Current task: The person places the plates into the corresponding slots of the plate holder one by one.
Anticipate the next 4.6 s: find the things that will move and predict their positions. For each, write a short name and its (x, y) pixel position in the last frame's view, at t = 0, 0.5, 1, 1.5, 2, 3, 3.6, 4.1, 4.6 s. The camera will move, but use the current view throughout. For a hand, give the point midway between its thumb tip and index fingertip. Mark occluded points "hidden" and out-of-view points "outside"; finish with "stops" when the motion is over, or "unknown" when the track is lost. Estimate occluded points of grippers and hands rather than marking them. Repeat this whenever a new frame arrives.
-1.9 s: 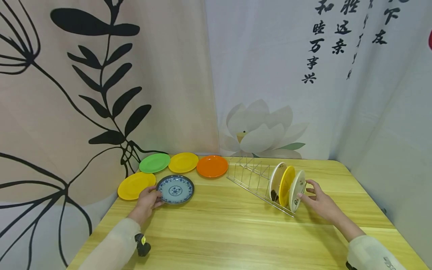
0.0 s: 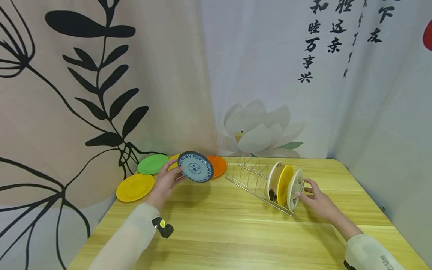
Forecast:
blue patterned plate: (196, 167) (207, 159) (225, 155) (243, 156) (255, 158) (265, 165) (265, 175) stops
left hand: (176, 163) (188, 156) (207, 150) (226, 150) (240, 151) (253, 159) (248, 164) (232, 161) (201, 157)

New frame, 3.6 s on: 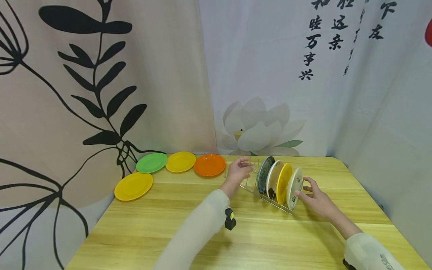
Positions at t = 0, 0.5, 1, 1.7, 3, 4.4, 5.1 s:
left hand: (248, 163) (232, 159) (201, 156) (147, 167) (113, 195) (118, 194) (118, 194)

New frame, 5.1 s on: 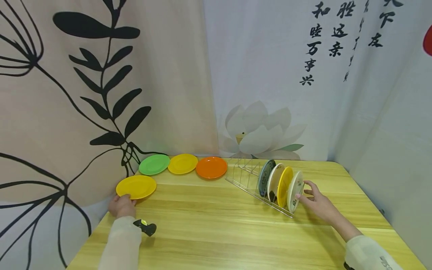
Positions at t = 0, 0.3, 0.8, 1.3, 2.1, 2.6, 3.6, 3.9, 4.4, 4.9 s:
yellow plate: (136, 187) (135, 187) (142, 178) (156, 168) (190, 156) (206, 152) (237, 151) (243, 153) (250, 158) (256, 173)
left hand: (121, 194) (121, 192) (125, 181) (140, 170) (173, 155) (189, 151) (222, 148) (229, 149) (238, 152) (240, 157)

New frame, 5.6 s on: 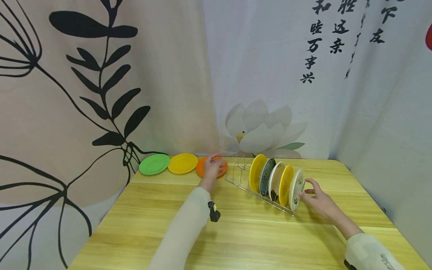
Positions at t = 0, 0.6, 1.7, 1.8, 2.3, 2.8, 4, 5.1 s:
orange plate: (211, 167) (211, 167) (212, 166) (212, 166) (212, 165) (212, 165) (208, 168) (207, 157)
left hand: (218, 157) (194, 166) (195, 173) (195, 173) (198, 172) (199, 175) (192, 167) (190, 155)

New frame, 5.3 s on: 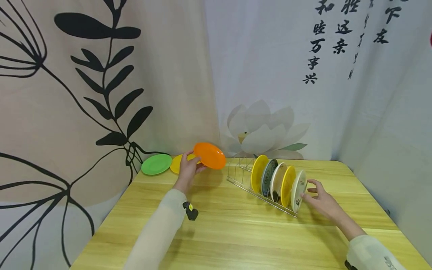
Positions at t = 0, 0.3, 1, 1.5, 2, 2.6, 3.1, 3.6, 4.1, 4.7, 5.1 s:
orange plate: (210, 156) (213, 153) (227, 150) (237, 151) (242, 154) (247, 157) (250, 158) (250, 168) stops
left hand: (193, 154) (196, 151) (211, 146) (221, 147) (227, 149) (233, 151) (238, 154) (236, 158) (223, 157) (200, 160) (186, 163)

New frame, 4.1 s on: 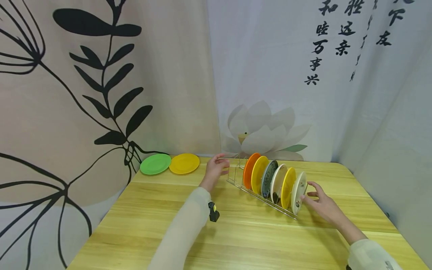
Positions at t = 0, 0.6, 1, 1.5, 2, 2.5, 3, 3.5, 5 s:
left hand: (223, 158) (200, 160) (185, 163) (174, 168) (170, 169) (171, 168) (175, 168) (174, 168) (172, 162)

